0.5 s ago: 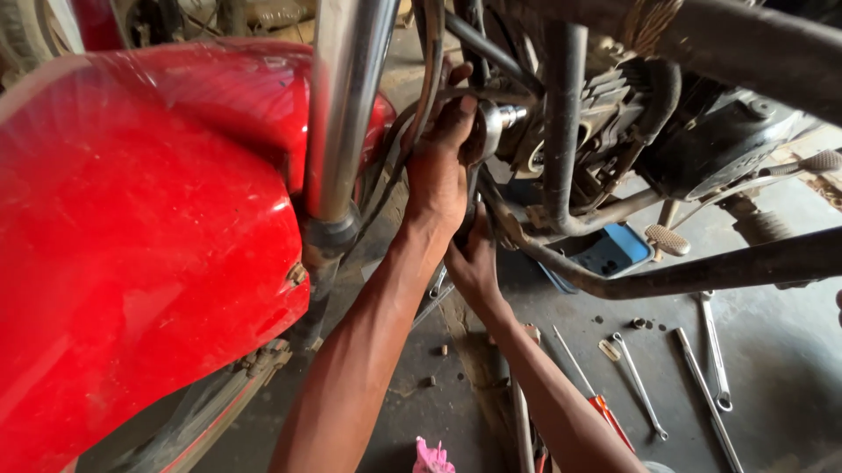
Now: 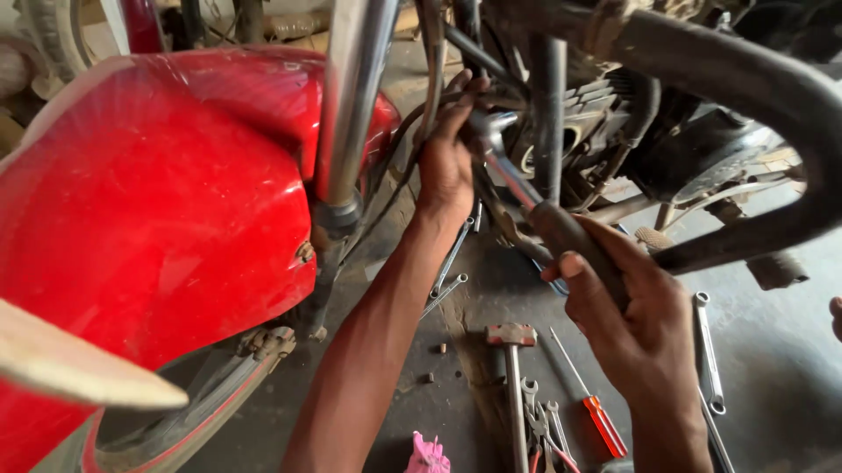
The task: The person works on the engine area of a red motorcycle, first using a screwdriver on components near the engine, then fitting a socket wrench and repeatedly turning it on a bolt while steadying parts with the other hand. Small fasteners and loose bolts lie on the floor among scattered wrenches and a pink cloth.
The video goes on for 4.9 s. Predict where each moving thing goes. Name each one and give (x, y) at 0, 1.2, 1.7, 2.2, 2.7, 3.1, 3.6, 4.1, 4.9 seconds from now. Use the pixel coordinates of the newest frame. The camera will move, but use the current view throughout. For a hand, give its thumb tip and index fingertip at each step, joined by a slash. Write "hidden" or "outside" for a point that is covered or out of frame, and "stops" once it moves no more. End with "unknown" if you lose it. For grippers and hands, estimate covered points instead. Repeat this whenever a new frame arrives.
chrome ratchet socket wrench with black grip: (543, 214) (598, 405) (515, 417) (489, 433) (463, 436) stops
left hand: (465, 98)/(468, 72) (495, 163)/(486, 163) (493, 156)/(486, 136) (485, 161)/(482, 148) (484, 161)/(476, 154) (472, 144)/(466, 131) (478, 156)/(474, 119) (471, 158)/(468, 134) (505, 121)/(506, 113)
right hand: (576, 258)/(575, 216) (598, 409)/(591, 387) (516, 443)/(513, 415) (489, 470)/(480, 446) (472, 436)/(472, 407) (531, 239)/(565, 201) (535, 216)/(566, 177) (534, 215)/(562, 177) (518, 269)/(550, 238)

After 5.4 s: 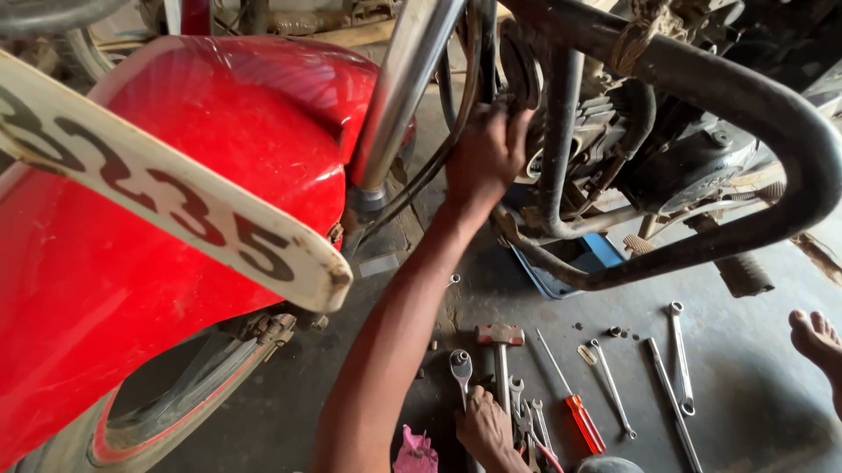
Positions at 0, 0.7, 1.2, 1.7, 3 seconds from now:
chrome ratchet socket wrench with black grip: (467, 414) (472, 216) (466, 181) (465, 157) (461, 175)
left hand: (522, 107)/(514, 114) (468, 110)/(460, 91) (473, 109)/(456, 85) (466, 117)/(455, 67) (476, 120)/(462, 89)
right hand: (457, 410)/(474, 395) (464, 214)/(472, 218) (439, 190)/(455, 178) (448, 149)/(451, 133) (437, 193)/(444, 180)

